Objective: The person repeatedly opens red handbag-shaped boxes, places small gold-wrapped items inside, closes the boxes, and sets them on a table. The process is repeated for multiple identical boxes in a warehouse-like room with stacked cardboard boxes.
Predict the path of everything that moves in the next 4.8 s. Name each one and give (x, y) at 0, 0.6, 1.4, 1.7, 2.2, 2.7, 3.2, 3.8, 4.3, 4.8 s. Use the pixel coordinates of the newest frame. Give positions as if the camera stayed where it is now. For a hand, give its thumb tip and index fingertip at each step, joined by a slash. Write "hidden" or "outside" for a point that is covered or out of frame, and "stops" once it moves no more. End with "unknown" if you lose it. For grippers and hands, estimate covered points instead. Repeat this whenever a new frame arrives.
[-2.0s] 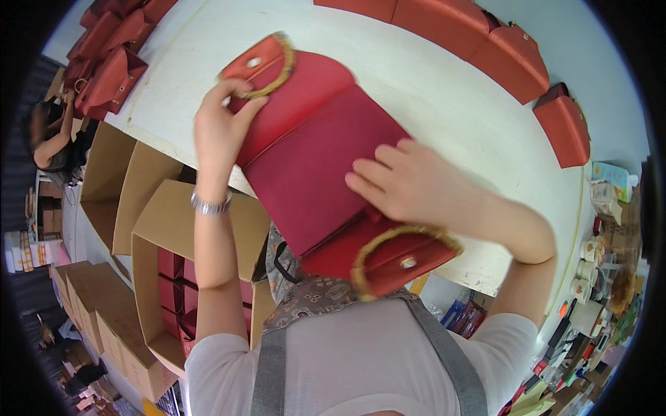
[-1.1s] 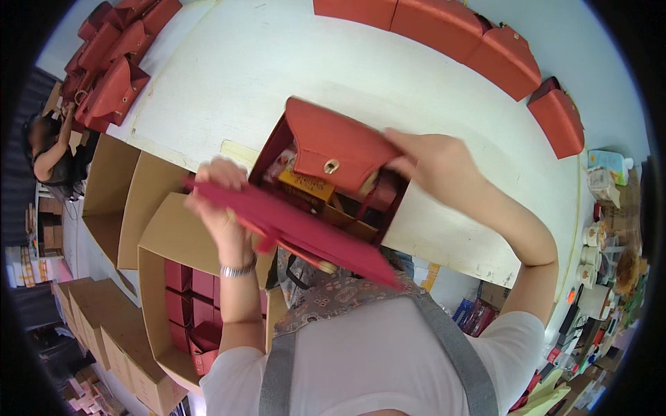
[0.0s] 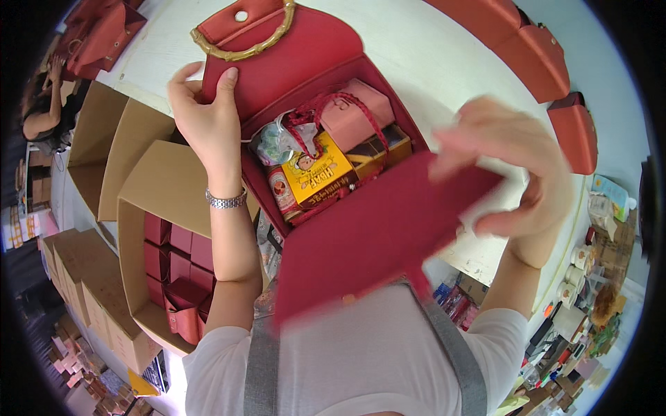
red handbag-shaped gift box: (335, 166) (411, 146) (377, 174) (373, 174) (374, 176) (378, 171) (380, 183) stops
gold chocolate box with clear window: (377, 154) (377, 154) (377, 154) (377, 154) (305, 155) (491, 39) hidden (572, 299) (304, 218) (258, 337)
gold ribbon band: hidden hidden hidden hidden hidden (458, 13) outside (419, 48) (435, 53) (288, 108)
left hand: (231, 75)/(200, 65) (261, 77)/(265, 62) (335, 64)/(316, 56) (344, 68)/(319, 56) (351, 66)/(327, 56) (332, 86)/(331, 65) (307, 72)/(245, 8) (269, 164)/(269, 45) (266, 118)/(244, 70) (267, 150)/(276, 72)
right hand: (462, 240)/(431, 168) (424, 24)/outside (386, 232)/(370, 229) (331, 164)/(335, 145) (343, 164)/(328, 134) (539, 63)/(526, 24) (440, 40)/outside (432, 96)/(413, 34) (452, 61)/(436, 35) (355, 165)/(331, 162)

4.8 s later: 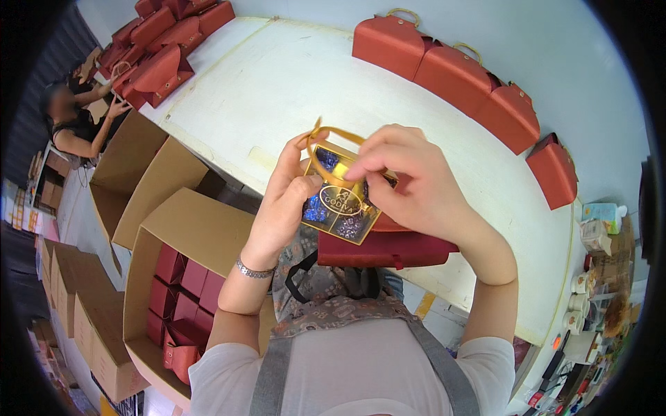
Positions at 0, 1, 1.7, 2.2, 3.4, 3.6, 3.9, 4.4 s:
red handbag-shaped gift box: (385, 241) (385, 241) (385, 241) (385, 241) (385, 241) (385, 241) (386, 214) (385, 202)
gold chocolate box with clear window: (339, 196) (235, 308) (194, 283) (204, 263) (282, 280) (422, 308) (458, 270) (408, 114)
gold ribbon band: (331, 151) (264, 279) (203, 265) (204, 241) (269, 288) (423, 325) (462, 285) (370, 153)
left hand: (314, 178)/(321, 132) (255, 281)/(268, 270) (181, 261)/(189, 240) (216, 251)/(204, 217) (222, 287)/(238, 217) (331, 268)/(340, 194) (348, 153)/(331, 128) (359, 275)/(361, 245)
right hand: (369, 182)/(356, 178) (285, 307)/(286, 299) (253, 311)/(248, 278) (251, 281)/(250, 247) (305, 310)/(290, 272) (428, 336)/(429, 306) (455, 298)/(468, 263) (387, 174)/(393, 134)

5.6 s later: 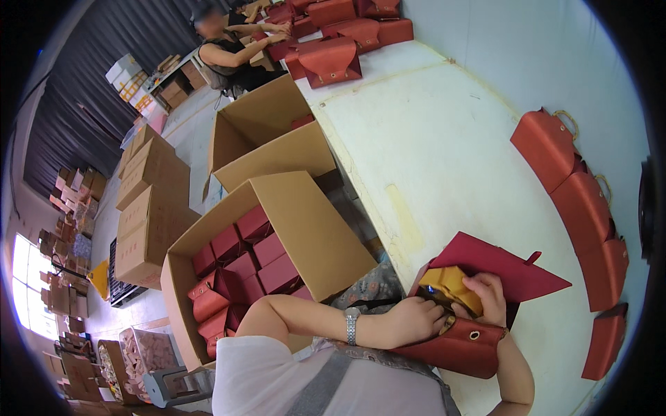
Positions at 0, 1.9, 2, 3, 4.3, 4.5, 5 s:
red handbag-shaped gift box: (463, 317) (487, 290) (487, 290) (467, 305) (480, 287) (486, 282) (480, 300)
left hand: (428, 326)/(432, 321) (458, 266)/(470, 255) (461, 263)/(467, 255) (448, 266)/(463, 239) (481, 250)/(503, 213) (486, 251)/(506, 212) (492, 269)/(505, 253)
right hand: (453, 306)/(464, 281) (480, 283)/(475, 262) (481, 283)/(476, 262) (481, 353)/(475, 336) (472, 368)/(482, 351) (499, 357)/(496, 337) (510, 352)/(506, 331)

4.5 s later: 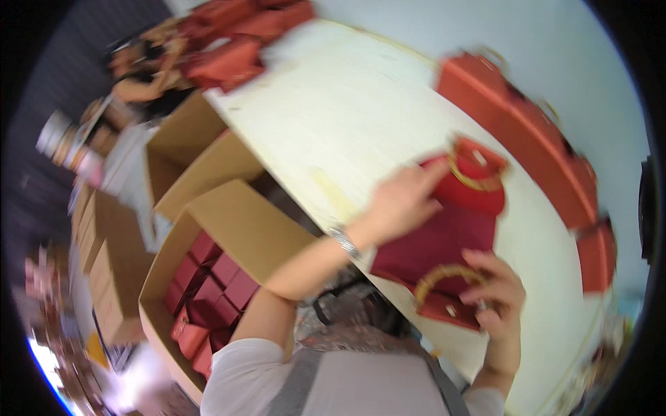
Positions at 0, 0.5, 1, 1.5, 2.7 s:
red handbag-shaped gift box: (442, 239) (436, 262) (434, 250) (424, 211) (418, 56)
left hand: (432, 208)/(441, 163) (445, 225)/(453, 205) (420, 233)/(429, 199) (395, 249)/(409, 203) (204, 315)/(187, 312)
right hand: (476, 317)/(466, 297) (487, 309)/(476, 286) (465, 198)/(459, 192) (425, 171)/(435, 163) (415, 77)/(408, 57)

